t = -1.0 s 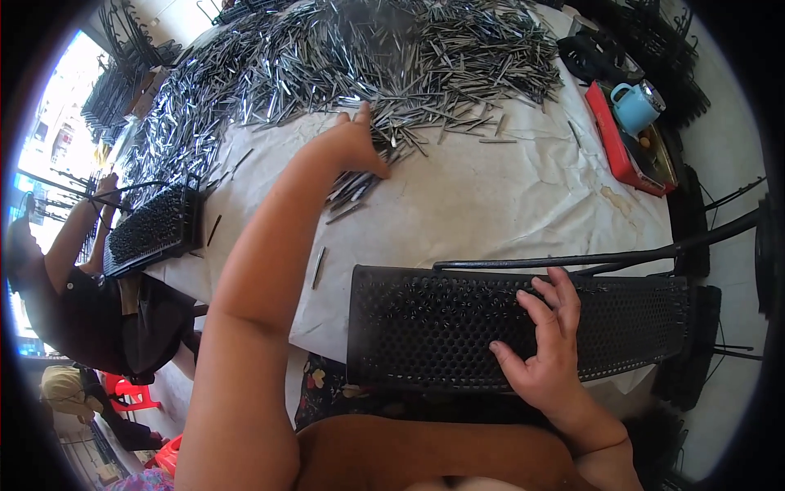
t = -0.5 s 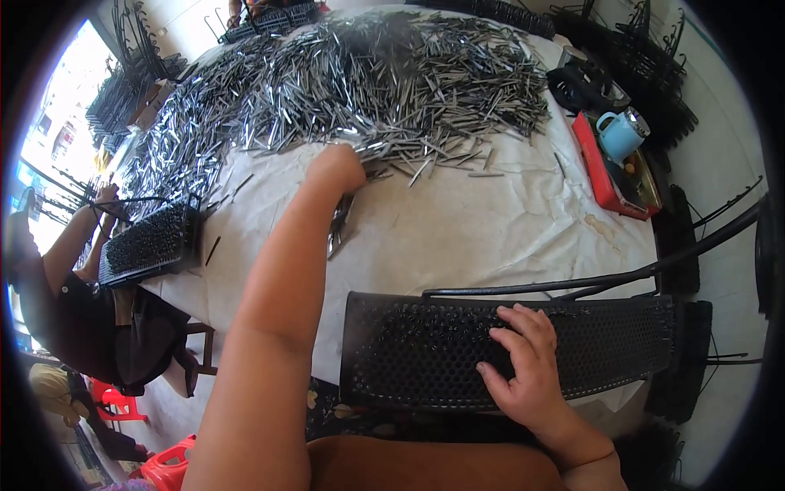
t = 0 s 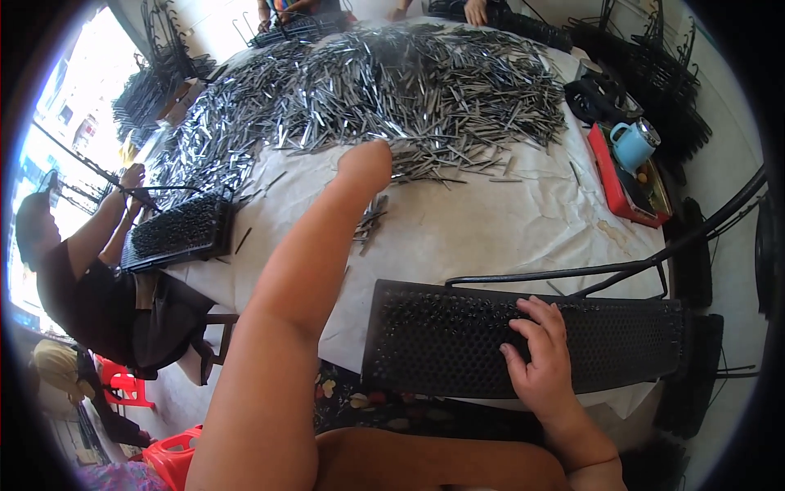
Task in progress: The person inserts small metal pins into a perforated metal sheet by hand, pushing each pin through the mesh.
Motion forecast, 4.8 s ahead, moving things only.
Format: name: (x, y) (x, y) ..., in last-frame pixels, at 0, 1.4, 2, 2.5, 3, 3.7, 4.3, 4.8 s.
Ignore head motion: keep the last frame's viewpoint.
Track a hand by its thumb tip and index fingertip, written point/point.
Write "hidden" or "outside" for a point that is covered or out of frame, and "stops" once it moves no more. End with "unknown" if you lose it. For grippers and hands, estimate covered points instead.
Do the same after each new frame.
bunch of metal pins: hidden (321, 170) (334, 127) (438, 391) (413, 427) (399, 414) (388, 404) (394, 398)
left hand: (377, 163)/(375, 156) (340, 181)/(323, 167) (344, 135)/(335, 137) (448, 419)/(451, 399) (437, 442)/(447, 410) (413, 456)/(433, 428) (408, 427)/(402, 422) (409, 423)/(406, 414)
right hand: (507, 349)/(515, 325) (509, 352)/(519, 317) (534, 330)/(550, 305) (411, 442)/(456, 331) (390, 423)/(377, 389) (371, 437)/(359, 410) (402, 394)/(401, 377) (411, 385)/(410, 373)

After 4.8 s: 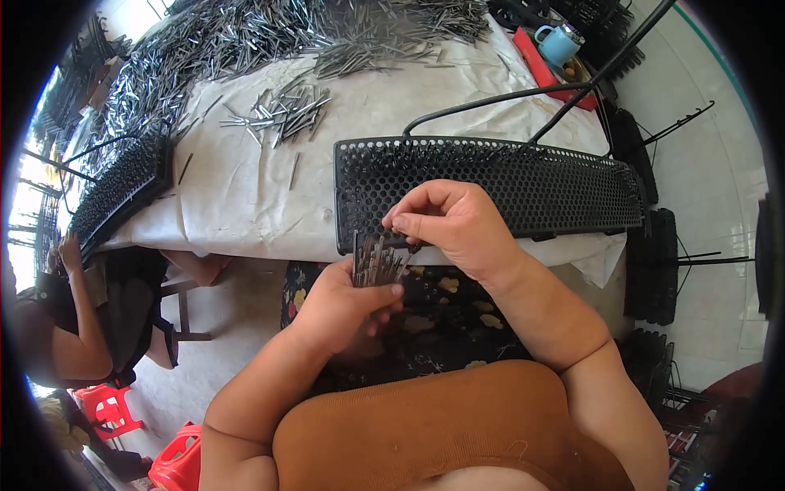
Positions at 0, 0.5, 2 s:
bunch of metal pins: (377, 266) (393, 265) (390, 270)
single metal pin: (381, 243) (425, 208) (436, 197)
right hand: (394, 235)/(389, 222) (444, 178)/(443, 178) (444, 175)/(449, 166)

